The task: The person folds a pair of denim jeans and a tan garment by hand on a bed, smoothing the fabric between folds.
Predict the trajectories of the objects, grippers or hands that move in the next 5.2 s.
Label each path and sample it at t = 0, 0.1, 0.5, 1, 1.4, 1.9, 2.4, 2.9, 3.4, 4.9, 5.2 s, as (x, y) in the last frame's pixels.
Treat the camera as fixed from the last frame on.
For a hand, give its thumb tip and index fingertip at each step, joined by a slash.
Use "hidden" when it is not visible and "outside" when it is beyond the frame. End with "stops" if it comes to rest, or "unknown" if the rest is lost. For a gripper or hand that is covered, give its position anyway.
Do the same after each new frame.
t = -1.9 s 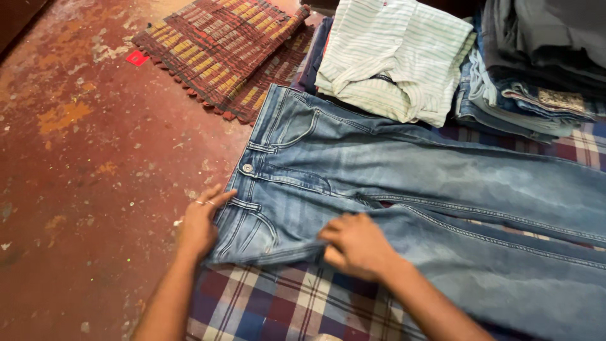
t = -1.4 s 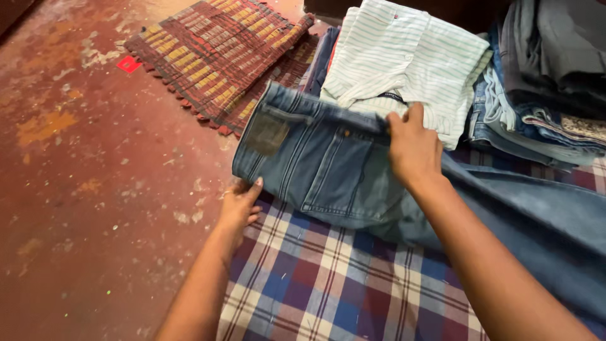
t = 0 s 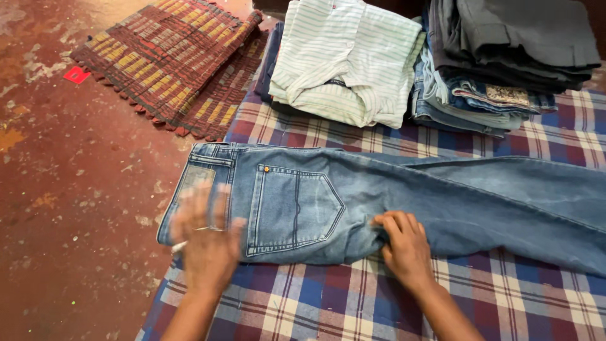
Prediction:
blue denim jeans: (388, 204) (389, 202) (389, 200) (372, 207) (367, 200) (372, 195) (376, 201) (397, 204) (403, 213) (401, 211) (399, 207)
left hand: (243, 220)/(221, 186) (281, 257)/(274, 208) (250, 264)/(254, 199) (231, 170)/(219, 144) (240, 139)/(228, 129) (255, 182)/(244, 157) (255, 186)/(240, 160) (345, 198)/(335, 169) (364, 198)/(358, 169) (379, 171)/(374, 164) (381, 167)/(370, 156)
right hand: (388, 242)/(377, 220) (399, 236)/(379, 225) (408, 256)/(385, 233) (365, 163)/(372, 145) (372, 145)/(376, 144) (310, 187)/(318, 160) (311, 200)/(316, 170) (404, 210)/(406, 196) (421, 207)/(442, 184) (397, 164)/(397, 150) (394, 153)/(397, 148)

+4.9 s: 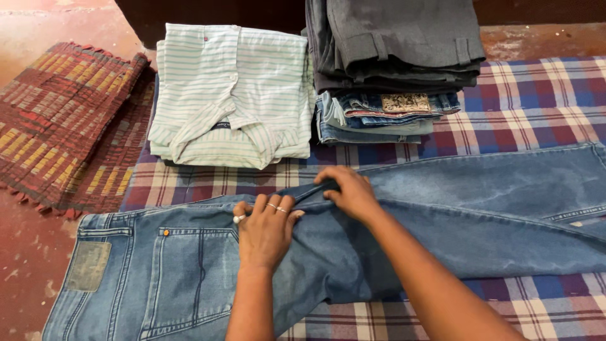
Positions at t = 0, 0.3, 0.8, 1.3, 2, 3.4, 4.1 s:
blue denim jeans: (331, 246) (330, 242) (342, 241) (349, 228) (352, 226) (343, 231) (326, 243)
left hand: (294, 210)/(288, 204) (299, 203)/(286, 192) (294, 197)/(280, 186) (290, 190)/(276, 183) (310, 184)/(295, 171) (300, 243)/(281, 215) (228, 250)/(214, 222)
right hand: (322, 191)/(320, 175) (314, 181)/(317, 175) (359, 193)/(367, 190) (418, 161)/(429, 154) (435, 175)/(442, 166) (478, 230)/(471, 231) (356, 233)/(356, 201)

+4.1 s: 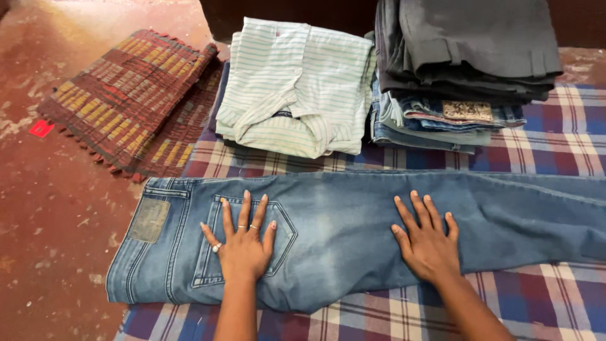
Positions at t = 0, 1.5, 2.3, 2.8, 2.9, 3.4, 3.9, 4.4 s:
blue denim jeans: (365, 232) (374, 216) (375, 219) (372, 221) (370, 222) (360, 231) (377, 229) (414, 226)
left hand: (273, 223)/(264, 196) (246, 254)/(231, 279) (255, 255)/(251, 278) (201, 255)/(181, 285) (197, 258)/(173, 281) (265, 231)/(235, 210) (294, 238)/(277, 210) (376, 230)/(362, 202)
right hand: (396, 227)/(399, 197) (367, 245)/(371, 252) (354, 251)/(357, 255) (371, 259)/(391, 270) (374, 260)/(393, 266) (407, 257)/(435, 238) (441, 231)/(453, 202) (524, 254)/(508, 217)

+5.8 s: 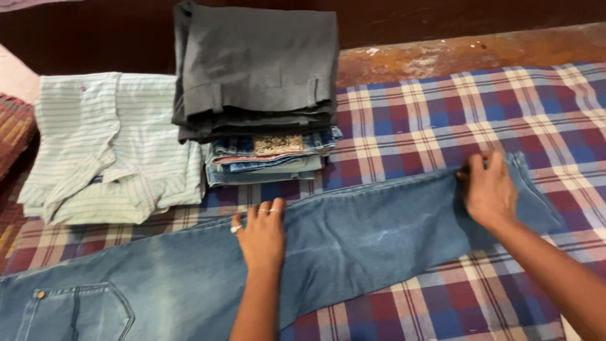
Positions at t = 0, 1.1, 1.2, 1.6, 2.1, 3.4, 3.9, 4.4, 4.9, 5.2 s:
blue denim jeans: (308, 251) (307, 249) (304, 249) (303, 245) (305, 246) (219, 283) (187, 291) (147, 310) (147, 313) (156, 292)
left hand: (283, 211)/(277, 206) (298, 245)/(288, 211) (299, 245)/(288, 212) (296, 243)/(287, 211) (295, 245)/(285, 214) (279, 223)/(264, 220) (110, 244)/(93, 246) (140, 209)/(124, 212) (104, 137)/(96, 130) (74, 166)/(62, 154)
right hand: (460, 172)/(471, 162) (454, 200)/(472, 173) (464, 204)/(478, 178) (475, 204)/(528, 196) (477, 204)/(552, 179) (393, 264)/(405, 211) (329, 285)/(335, 219) (296, 294)/(295, 247) (285, 267)/(335, 227) (349, 236)/(351, 203)

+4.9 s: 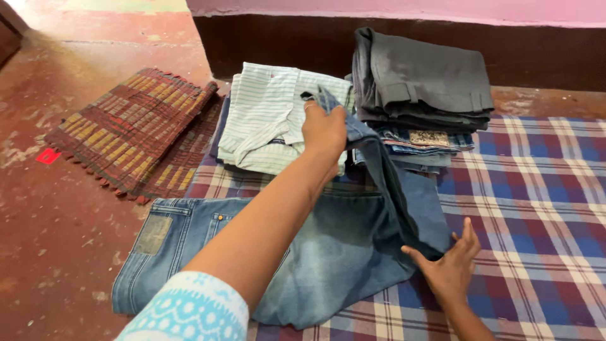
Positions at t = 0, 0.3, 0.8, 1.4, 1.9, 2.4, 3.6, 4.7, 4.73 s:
blue denim jeans: (308, 251) (308, 239) (301, 246) (296, 246) (280, 250) (311, 262) (305, 270) stops
left hand: (340, 108)/(320, 103) (297, 125)/(282, 116) (271, 229)/(242, 221) (219, 213)/(205, 209) (159, 249)/(140, 244) (204, 249)/(188, 241) (255, 261)/(237, 224) (207, 228)/(191, 228) (205, 224)/(190, 223)
right hand: (410, 247)/(472, 220) (468, 235)/(477, 207) (439, 248)/(453, 233) (427, 250)/(442, 229) (400, 253)/(415, 232) (447, 278)/(452, 245) (373, 249)/(379, 220) (388, 216)/(396, 193) (388, 217)/(396, 193)

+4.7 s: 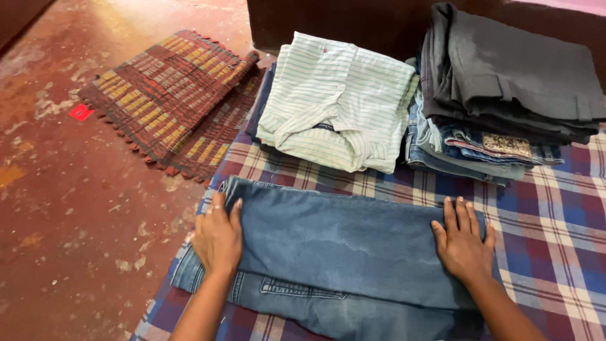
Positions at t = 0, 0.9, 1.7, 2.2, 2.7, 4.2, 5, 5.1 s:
left hand: (240, 205)/(224, 202) (307, 257)/(302, 221) (316, 249)/(327, 222) (272, 259)/(306, 236) (236, 259)/(260, 229) (286, 238)/(277, 204) (296, 237)/(281, 203) (296, 238)/(282, 205)
right hand: (436, 224)/(449, 199) (386, 245)/(403, 214) (463, 302)/(481, 254) (517, 322)/(486, 278) (480, 313)/(529, 289) (422, 254)/(428, 215) (415, 249)/(431, 218) (413, 250)/(428, 220)

